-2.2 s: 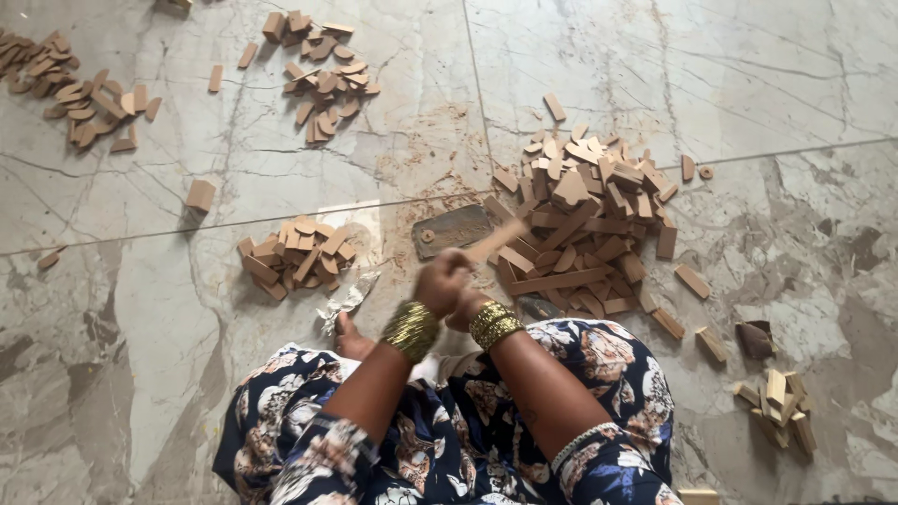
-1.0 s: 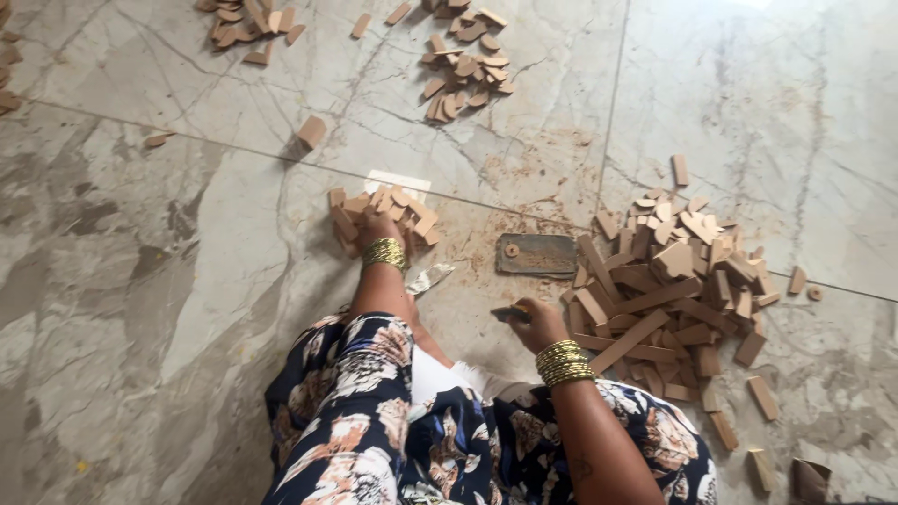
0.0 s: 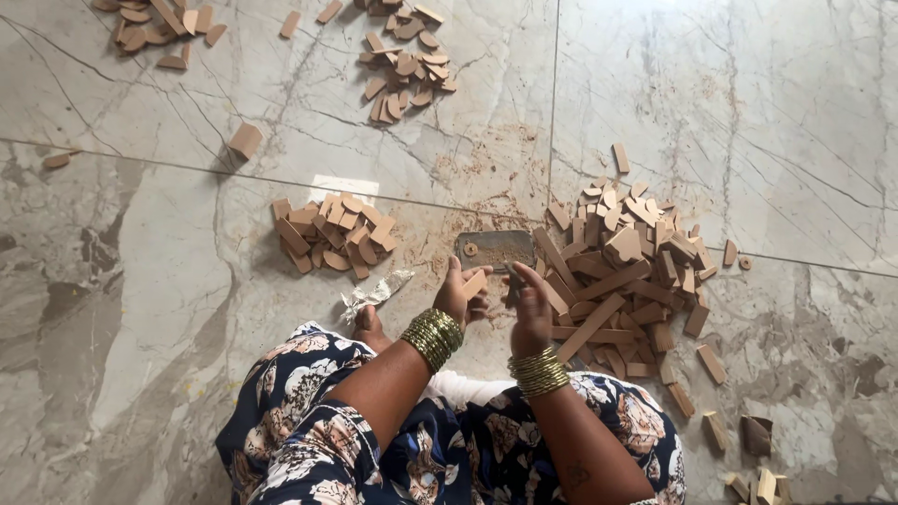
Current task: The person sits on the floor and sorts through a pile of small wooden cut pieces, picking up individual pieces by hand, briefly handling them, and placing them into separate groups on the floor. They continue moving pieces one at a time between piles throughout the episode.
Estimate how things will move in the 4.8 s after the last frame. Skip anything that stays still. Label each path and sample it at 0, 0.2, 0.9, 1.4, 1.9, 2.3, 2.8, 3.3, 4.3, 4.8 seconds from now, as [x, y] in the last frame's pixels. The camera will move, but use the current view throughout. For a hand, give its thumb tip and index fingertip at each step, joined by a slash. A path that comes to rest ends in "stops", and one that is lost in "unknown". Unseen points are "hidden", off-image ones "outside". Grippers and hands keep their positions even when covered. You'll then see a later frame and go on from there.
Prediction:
small dark sandpaper piece: [512, 289] [509, 285] [498, 272] hidden hidden hidden hidden hidden hidden hidden
short flat wooden block: [474, 283] [473, 283] [464, 277] [466, 277] [481, 283] [473, 292] [467, 278] [462, 286] [442, 286] [465, 281]
left hand: [451, 258]/[491, 272] [444, 256]/[492, 276] [438, 249]/[481, 268] [434, 248]/[480, 267] [474, 261]/[479, 292] [454, 257]/[485, 269] [441, 251]/[450, 247] [438, 252]/[449, 256] [418, 258]/[445, 270] [462, 258]/[469, 253]
right hand: [524, 287]/[518, 266] [471, 310]/[466, 291] [500, 289]/[501, 267] [491, 290]/[484, 274] [498, 298]/[495, 269] [483, 294]/[480, 282] [489, 292]/[480, 277] [486, 292]/[475, 274] [470, 303]/[458, 275] [452, 305]/[447, 295]

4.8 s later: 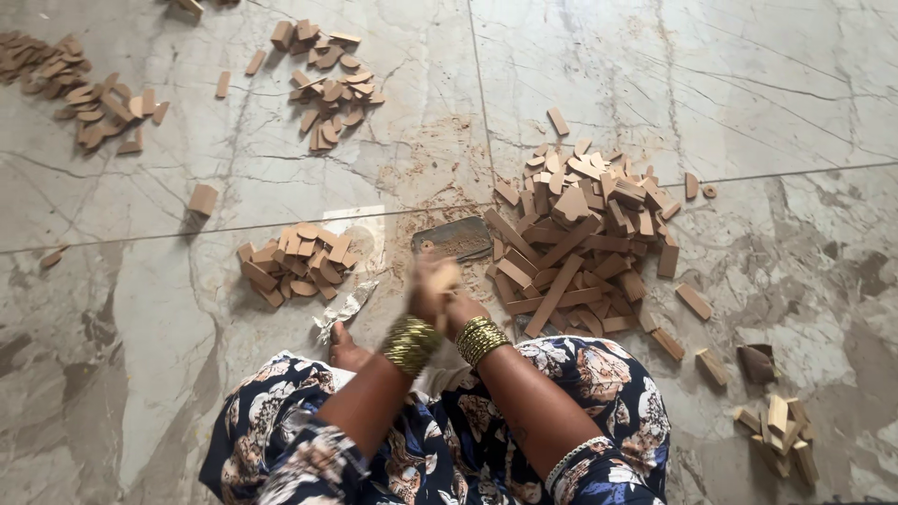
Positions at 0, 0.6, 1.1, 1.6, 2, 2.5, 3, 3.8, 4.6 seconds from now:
small dark sandpaper piece: hidden [446, 303] [451, 304] [431, 257] [438, 278] hidden hidden hidden [494, 325]
small thin wooden piece: hidden hidden hidden [415, 273] [434, 273] hidden hidden [481, 249] [458, 265]
left hand: [433, 257]/[443, 251] [385, 261]/[385, 246] [340, 257]/[339, 253] [409, 261]/[417, 253] [418, 260]/[435, 249] [445, 256]/[472, 271] [445, 258]/[450, 247] [481, 253]/[482, 231] [450, 264]/[465, 247]
right hand: [439, 304]/[434, 296] [452, 310]/[446, 300] [454, 307]/[449, 297] [440, 272]/[431, 254] [449, 295]/[440, 265] [449, 306]/[444, 266] [449, 300]/[444, 260] [485, 332]/[483, 295] [494, 335]/[488, 314]

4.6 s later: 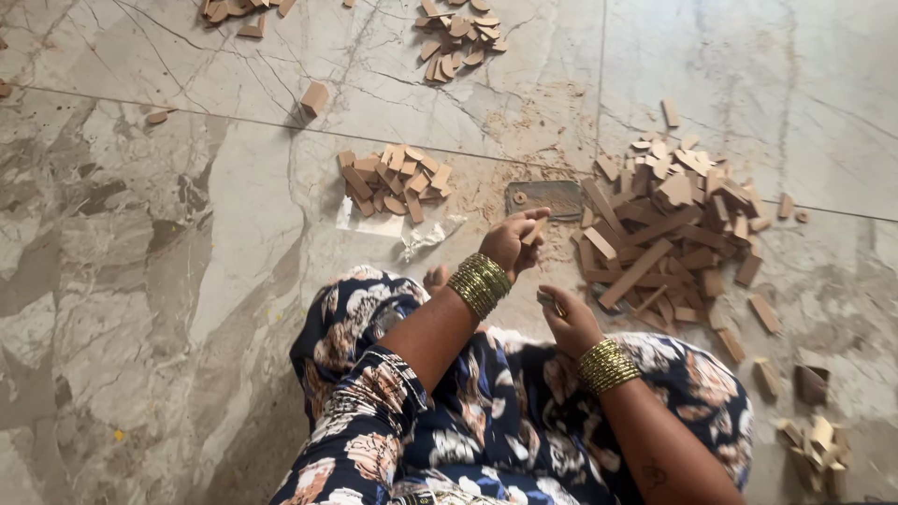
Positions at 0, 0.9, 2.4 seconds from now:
small dark sandpaper piece: [547, 299] [541, 257] hidden
small thin wooden piece: [533, 231] [506, 273] [514, 270]
left hand: [526, 228]/[543, 216] [487, 244]/[522, 264] [503, 243]/[525, 263]
right hand: [546, 308]/[544, 287] [549, 274]/[540, 248] [529, 280]/[532, 241]

